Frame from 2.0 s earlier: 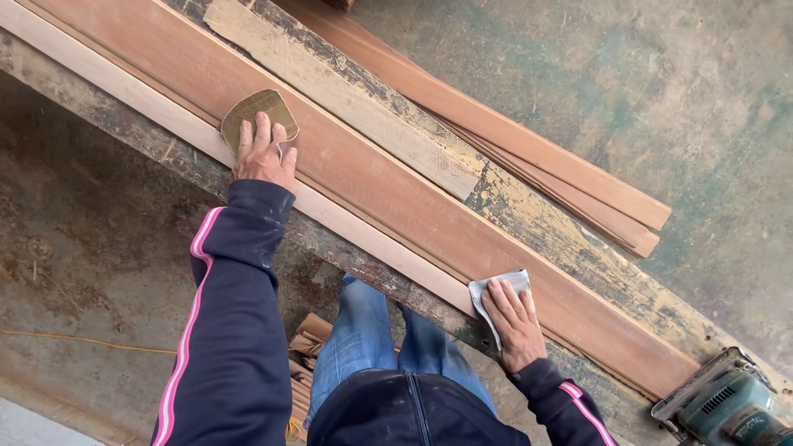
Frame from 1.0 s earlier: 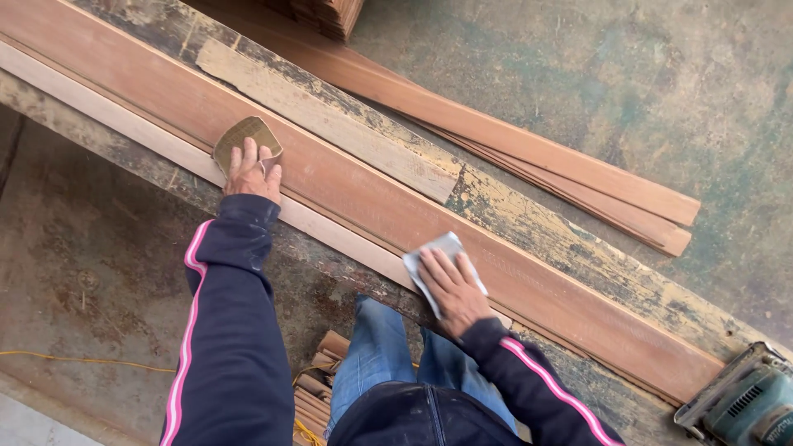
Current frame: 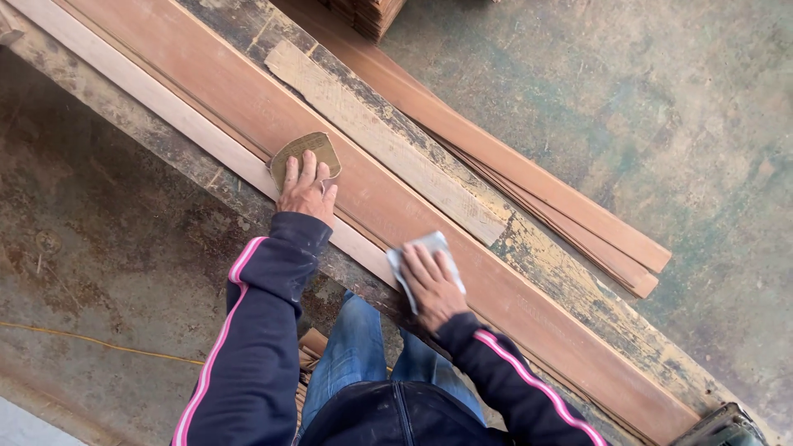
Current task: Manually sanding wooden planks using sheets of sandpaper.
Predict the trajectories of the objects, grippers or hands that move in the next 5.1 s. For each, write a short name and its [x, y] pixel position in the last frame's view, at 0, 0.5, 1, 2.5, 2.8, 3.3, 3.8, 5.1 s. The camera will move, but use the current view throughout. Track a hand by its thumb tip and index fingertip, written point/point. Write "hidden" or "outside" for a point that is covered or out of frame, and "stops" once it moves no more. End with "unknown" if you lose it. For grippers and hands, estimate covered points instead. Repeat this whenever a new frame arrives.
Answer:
folded brown and red sandpaper sheet: [306, 160] [312, 143] [315, 150] [347, 176] [138, 187] [94, 187] outside outside
pale blue-white sanding sheet: [424, 268] [570, 334] [631, 358] [389, 216] [400, 272] [223, 109] [254, 139] [251, 167]
left hand: [334, 188]/[322, 164] [334, 180]/[327, 155] [336, 181]/[327, 154] [368, 201]/[365, 184] [147, 210]/[159, 183] [99, 201]/[111, 187] [5, 102]/[10, 80] outside
right hand: [412, 302]/[402, 259] [546, 343]/[555, 313] [608, 362]/[622, 342] [384, 246]/[366, 209] [385, 292]/[375, 260] [215, 133]/[199, 102] [251, 166]/[236, 130] [248, 187]/[236, 152]

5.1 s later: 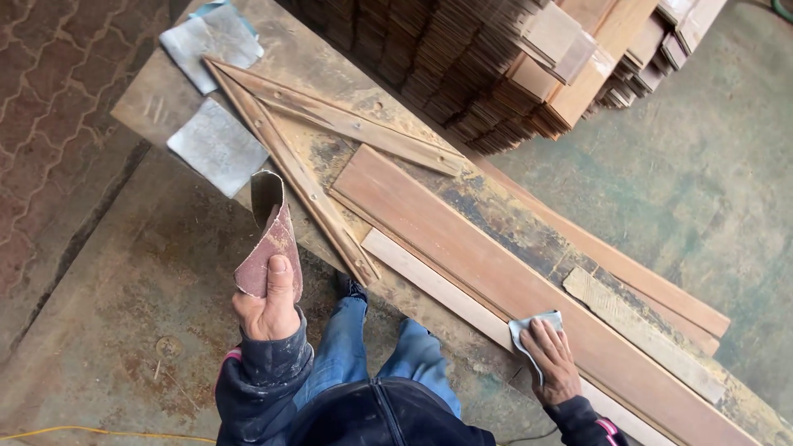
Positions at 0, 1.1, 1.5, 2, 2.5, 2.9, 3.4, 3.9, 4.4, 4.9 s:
folded brown and red sandpaper sheet: [269, 237] [366, 226] [352, 202] [352, 186] [381, 172] [300, 179] [294, 173] [295, 140] [372, 184] [417, 225]
pale blue-white sanding sheet: [537, 341] [450, 230] [590, 354] [597, 355] [478, 244] [498, 248] [605, 315] [531, 310] [576, 301] [667, 374]
left hand: [277, 259]/[278, 239] [370, 237]/[362, 221] [352, 211]/[341, 196] [356, 203]/[338, 193] [388, 185]/[377, 167] [302, 189]/[295, 177] [298, 184]/[290, 165] [296, 150]/[289, 135] [394, 218]/[386, 187] [435, 248]/[429, 226]
right hand: [529, 355]/[519, 328] [441, 259]/[432, 221] [567, 363]/[580, 339] [579, 362]/[590, 343] [468, 264]/[474, 236] [472, 275]/[491, 230] [581, 309]/[593, 298] [508, 318]/[525, 294] [550, 303]/[568, 288] [646, 377]/[659, 364]

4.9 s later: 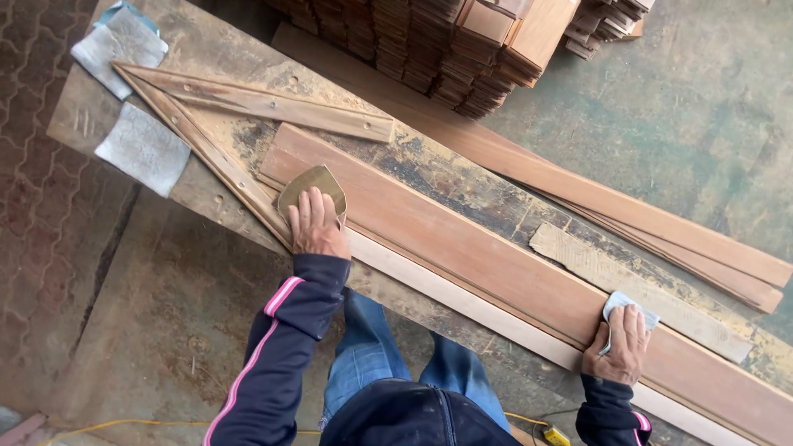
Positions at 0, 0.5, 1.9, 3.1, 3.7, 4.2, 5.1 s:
folded brown and red sandpaper sheet: [311, 195] [354, 215] [413, 241] [492, 257] [292, 186] [296, 193] [153, 261]
pale blue-white sanding sheet: [629, 317] [612, 307] [623, 313] [592, 305] [664, 332] [654, 314] [325, 170]
left hand: [339, 216]/[325, 193] [382, 228]/[364, 214] [427, 264]/[423, 239] [483, 272]/[488, 246] [320, 214]/[308, 190] [322, 218]/[310, 194] [174, 277]/[167, 256]
right hand: [606, 324]/[619, 307] [588, 320]/[597, 301] [597, 318]/[608, 308] [576, 314]/[590, 296] [609, 331]/[624, 315] [629, 315]/[643, 304] [330, 203]/[297, 169]

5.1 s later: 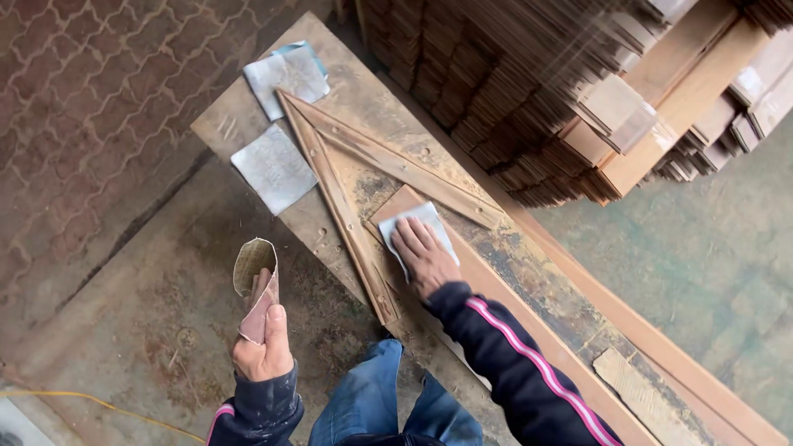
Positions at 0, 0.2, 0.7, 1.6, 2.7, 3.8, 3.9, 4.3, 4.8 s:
folded brown and red sandpaper sheet: [256, 286] [214, 317] [174, 335] [150, 345] [249, 245] [303, 235] [335, 209] [533, 368] [545, 379]
pale blue-white sanding sheet: [418, 238] [411, 250] [351, 227] [414, 304] [531, 370] [449, 287] [518, 356] outside outside
left hand: [273, 310]/[269, 284] [232, 334]/[230, 309] [195, 353]/[191, 324] [165, 371]/[163, 348] [254, 271]/[255, 247] [311, 258]/[310, 231] [353, 237]/[349, 208] [527, 379]/[536, 350] [553, 406]/[560, 379]
right hand: [410, 268]/[393, 228] [416, 284]/[388, 246] [351, 252]/[328, 220] [400, 321]/[392, 290] [508, 383]/[522, 358] [436, 318]/[432, 273] [494, 391]/[509, 344] outside outside

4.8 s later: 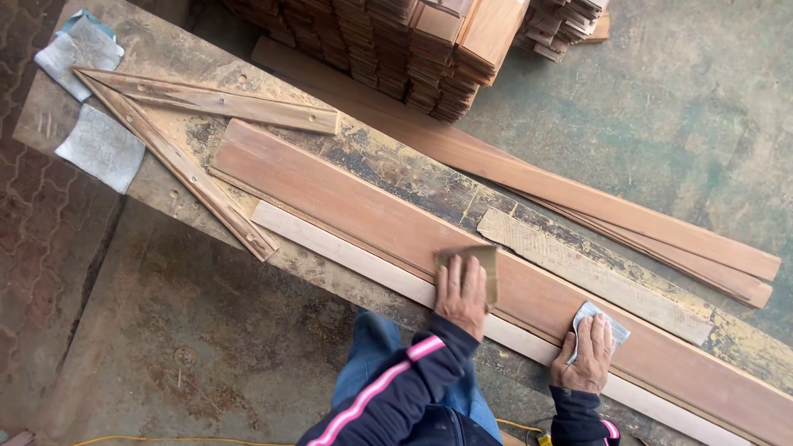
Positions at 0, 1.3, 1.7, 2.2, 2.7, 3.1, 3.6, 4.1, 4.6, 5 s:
folded brown and red sandpaper sheet: [467, 273] [290, 210] [322, 211] [111, 197] [127, 134] [203, 167] [202, 174] [426, 255] stops
pale blue-white sanding sheet: [598, 328] [481, 287] [467, 279] [386, 253] [488, 284] [371, 225] [333, 246] [622, 343] [691, 374] [591, 315]
left hand: [483, 296]/[480, 268] [320, 233]/[307, 210] [350, 233]/[338, 210] [131, 219]/[132, 195] [133, 160]/[142, 134] [217, 193]/[219, 173] [232, 203]/[221, 176] [437, 291]/[441, 258] [437, 295]/[445, 263] [430, 290]/[441, 261]
right hand: [571, 333]/[587, 315] [478, 328]/[459, 285] [459, 312]/[442, 268] [373, 290]/[365, 237] [448, 281]/[464, 261] [351, 239]/[362, 206] [321, 277]/[331, 229] [598, 336]/[617, 326] [669, 363]/[684, 358] [574, 325]/[592, 298]

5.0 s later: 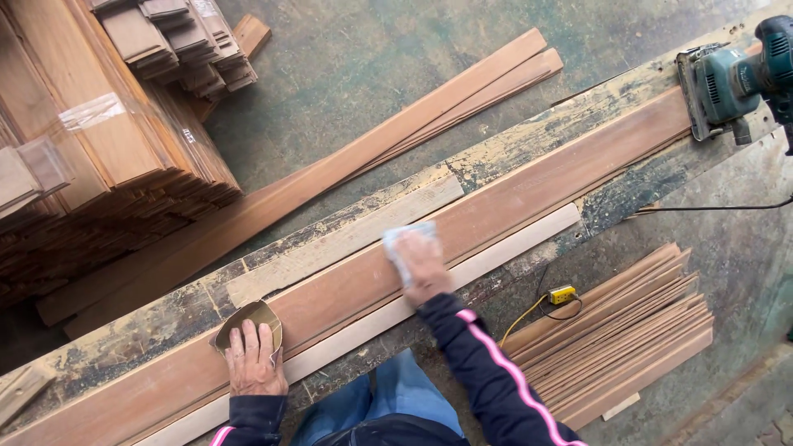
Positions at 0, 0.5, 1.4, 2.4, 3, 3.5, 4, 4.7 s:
folded brown and red sandpaper sheet: [248, 330] [246, 329] [239, 328] [337, 296] [333, 295] [333, 294] [339, 296] [348, 292]
pale blue-white sanding sheet: [413, 250] [393, 288] [586, 207] [631, 150] [653, 165] [647, 137] [590, 164] [450, 278]
left hand: [283, 349]/[265, 322] [278, 352]/[262, 322] [284, 337]/[271, 318] [368, 308]/[350, 288] [365, 309]/[346, 289] [362, 309]/[347, 287] [370, 305]/[351, 286] [378, 302]/[356, 283]
right hand: [411, 267]/[398, 239] [392, 307]/[380, 283] [483, 247]/[481, 219] [614, 157]/[617, 142] [629, 173]/[642, 156] [623, 139]/[632, 126] [570, 172]/[574, 156] [473, 300]/[441, 272]

